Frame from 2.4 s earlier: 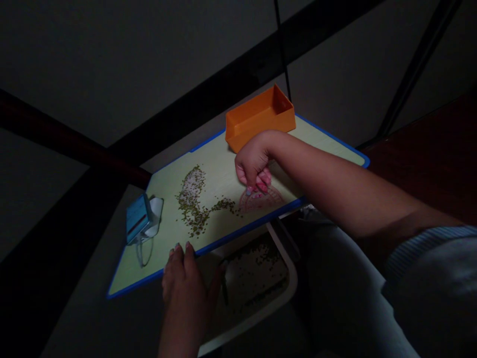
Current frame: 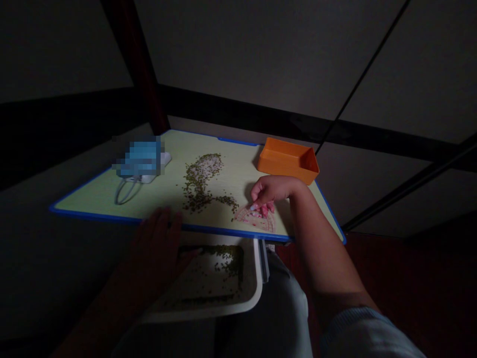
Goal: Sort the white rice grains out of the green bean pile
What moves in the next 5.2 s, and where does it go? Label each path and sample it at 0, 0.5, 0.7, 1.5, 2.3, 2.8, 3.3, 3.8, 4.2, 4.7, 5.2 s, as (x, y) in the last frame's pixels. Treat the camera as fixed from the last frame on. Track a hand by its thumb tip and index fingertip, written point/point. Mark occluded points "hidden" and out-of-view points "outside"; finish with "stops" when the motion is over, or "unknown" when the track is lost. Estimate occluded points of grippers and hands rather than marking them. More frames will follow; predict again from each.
pink transparent protractor: (256, 218) (257, 218) (255, 219) (252, 221) (247, 220) (250, 216) (252, 217) (256, 213) (262, 210) (263, 202) (263, 197)
right hand: (252, 213)/(258, 210) (253, 212)/(260, 209) (253, 214)/(258, 212) (250, 215)/(256, 214) (245, 213)/(251, 212) (247, 210)/(254, 210) (248, 212)/(255, 210) (254, 206)/(259, 206) (261, 204)/(265, 205) (265, 196)/(267, 198) (270, 190)/(269, 194)

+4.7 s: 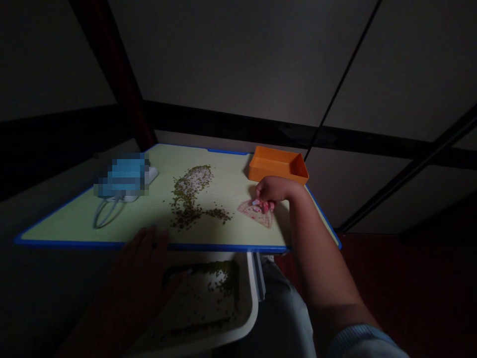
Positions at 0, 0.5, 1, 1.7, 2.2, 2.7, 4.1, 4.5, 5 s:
pink transparent protractor: (256, 212) (256, 207) (234, 209) (231, 219) (234, 218) (231, 219) (240, 208) (239, 211) (251, 223)
right hand: (258, 206)/(260, 208) (262, 200)/(261, 203) (235, 198)/(239, 202) (236, 206)/(234, 212) (236, 208)/(238, 212) (234, 208)/(234, 213) (240, 196)/(244, 201) (242, 199)/(241, 204) (250, 216)/(254, 215)

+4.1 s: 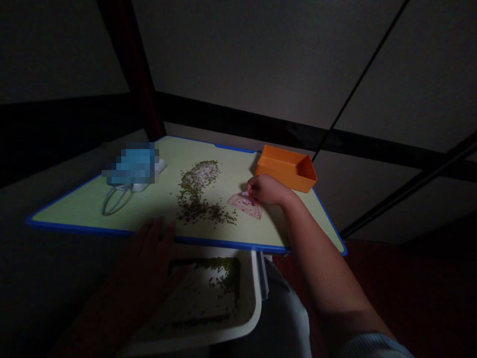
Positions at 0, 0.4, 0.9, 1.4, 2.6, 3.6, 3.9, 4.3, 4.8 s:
pink transparent protractor: (245, 206) (245, 209) (256, 221) (257, 218) (260, 218) (255, 221) (252, 219) (250, 217) (246, 217)
right hand: (246, 194)/(250, 199) (248, 196)/(247, 202) (257, 214)/(260, 213) (255, 210)/(260, 210) (259, 210)/(263, 210) (251, 213)/(256, 213) (251, 211)/(254, 212) (248, 208)/(251, 210) (243, 207)/(246, 209)

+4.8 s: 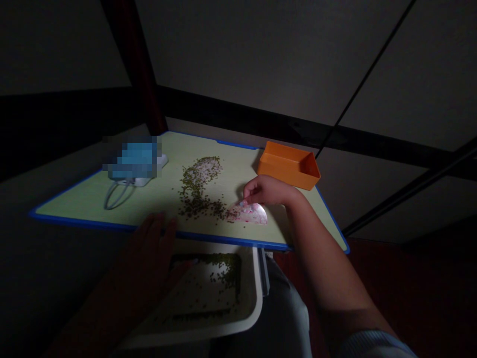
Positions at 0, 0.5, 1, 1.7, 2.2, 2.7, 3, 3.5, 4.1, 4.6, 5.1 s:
pink transparent protractor: (247, 214) (250, 221) (256, 227) (254, 223) (252, 228) (257, 219) (257, 218) (252, 218) (248, 223) (252, 225) (245, 228)
right hand: (245, 204)/(248, 206) (250, 210)/(252, 212) (255, 218)/(258, 217) (253, 214)/(256, 215) (250, 218)/(253, 219) (255, 210)/(259, 211) (254, 207)/(256, 209) (251, 208)/(254, 211) (250, 211)/(249, 215) (250, 213)/(253, 216) (249, 215)/(248, 219)

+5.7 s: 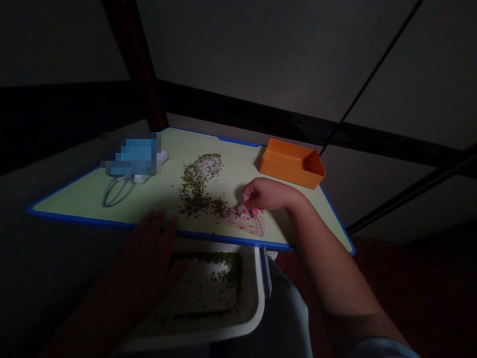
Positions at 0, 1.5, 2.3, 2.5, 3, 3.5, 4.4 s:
pink transparent protractor: (246, 221) (231, 220) (238, 208) (236, 210) (235, 213) (233, 214) (239, 208)
right hand: (245, 209)/(247, 213) (234, 207)/(238, 211) (240, 196)/(242, 201) (241, 198)/(242, 204) (237, 202)/(240, 207) (232, 203)/(237, 208) (239, 198)/(245, 202)

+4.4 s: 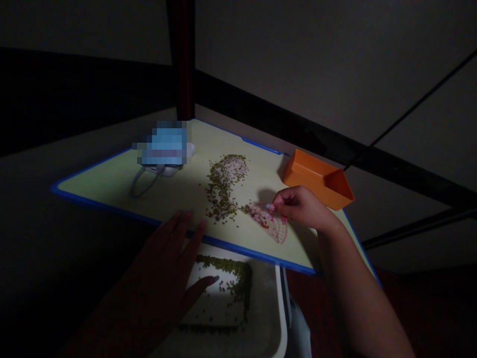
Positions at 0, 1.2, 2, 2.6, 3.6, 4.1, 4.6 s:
pink transparent protractor: (270, 221) (261, 219) (256, 218) (255, 219) (246, 220) (237, 232) (242, 229)
right hand: (272, 210)/(277, 215) (264, 208)/(267, 216) (257, 208)/(260, 215) (255, 206)/(260, 214) (246, 205)/(246, 212) (238, 219)/(239, 223) (244, 216)/(245, 222)

